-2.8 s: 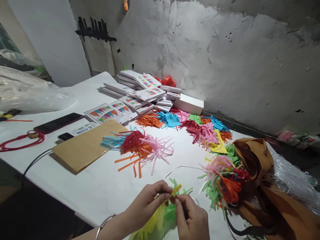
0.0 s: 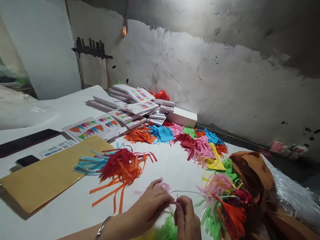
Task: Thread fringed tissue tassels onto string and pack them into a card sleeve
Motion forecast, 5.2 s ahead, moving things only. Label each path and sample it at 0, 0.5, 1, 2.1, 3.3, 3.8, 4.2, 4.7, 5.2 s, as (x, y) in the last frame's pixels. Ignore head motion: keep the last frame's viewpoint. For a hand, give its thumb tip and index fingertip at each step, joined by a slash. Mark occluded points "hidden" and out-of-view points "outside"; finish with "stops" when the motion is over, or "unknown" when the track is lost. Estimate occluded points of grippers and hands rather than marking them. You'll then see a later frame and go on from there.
pink tissue tassel: (162, 191) (159, 220) (160, 220) (161, 222) (155, 218) stops
red tissue tassel: (117, 164) (117, 164) (117, 164) (117, 164) (122, 158) (120, 164) (147, 162) (164, 211) (167, 222)
left hand: (167, 205)/(175, 203) (172, 199)/(170, 201) (172, 197)/(171, 200) (169, 208)/(170, 213) (147, 157)/(147, 152) (127, 148)/(127, 144) (138, 166)/(141, 165) (166, 201)/(165, 199) (179, 204)/(179, 209)
right hand: (180, 202)/(177, 201) (177, 204)/(173, 212) stops

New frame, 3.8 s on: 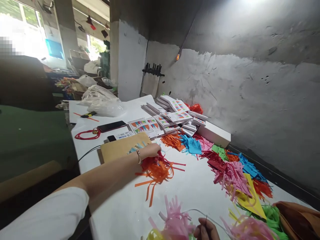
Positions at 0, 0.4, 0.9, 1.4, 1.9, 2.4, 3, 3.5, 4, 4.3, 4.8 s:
red tissue tassel: (156, 159) (180, 165) (191, 220) (194, 232) (187, 238) (186, 237) (185, 237) (184, 235) (183, 239) outside outside
white string with needle: hidden hidden (220, 217) (218, 215) (216, 212) (216, 212) (215, 212) stops
left hand: (165, 147)/(165, 144) (176, 166)/(177, 166) (194, 210)/(193, 208) (208, 220)/(206, 225) (202, 213)/(198, 218) (202, 212)/(197, 215) (202, 214)/(197, 216) (201, 213)/(196, 215) (201, 217)/(196, 220) (202, 222)/(195, 225) (200, 222)/(199, 223)

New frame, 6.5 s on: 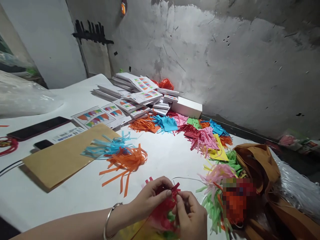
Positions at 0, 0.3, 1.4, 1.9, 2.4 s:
red tissue tassel: (163, 211) (164, 214) (175, 204) stops
orange tissue tassel: (128, 161) (128, 161) (128, 161) (124, 145) (128, 142)
light blue tissue tassel: (107, 147) (107, 147) (107, 147) (113, 123) (115, 119)
white string with needle: (187, 178) (187, 178) hidden hidden outside
left hand: (173, 192)/(173, 192) (173, 196)/(173, 195) (146, 171)/(152, 168) (120, 124)/(119, 120) (115, 121)/(111, 119)

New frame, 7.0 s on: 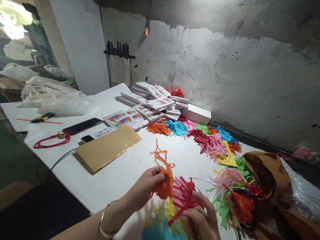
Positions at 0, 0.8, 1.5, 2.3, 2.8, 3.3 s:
orange tissue tassel: (165, 181) (159, 222) (156, 228) (156, 227) (156, 227) (153, 231)
left hand: (169, 177)/(168, 179) (175, 195)/(177, 194) (175, 194)/(175, 195) (175, 194)/(174, 196) (175, 194)/(173, 197) (175, 199)/(173, 203)

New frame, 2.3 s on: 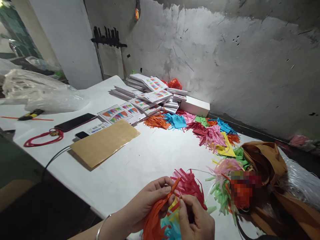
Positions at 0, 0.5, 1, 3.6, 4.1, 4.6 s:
red tissue tassel: (189, 187) (189, 187) (189, 187) (185, 166) (177, 160) (175, 162)
orange tissue tassel: (154, 221) (155, 221) (153, 224) (170, 175) (163, 170) (161, 165)
light blue tissue tassel: (172, 227) (172, 227) (172, 227) (148, 164) (145, 161) (144, 160)
yellow tissue tassel: (174, 211) (174, 211) (174, 211) (160, 163) (154, 161) (153, 163)
bunch of multicolored tassels: (232, 183) (232, 183) (232, 183) (199, 171) (193, 166) (191, 160)
white string with needle: (199, 171) (199, 171) (199, 171) (214, 184) (211, 176) (229, 190)
left hand: (173, 187)/(173, 188) (173, 187)/(172, 190) (174, 192)/(172, 196) (167, 144)/(169, 144) (170, 144)/(171, 143) (209, 202)/(224, 187)

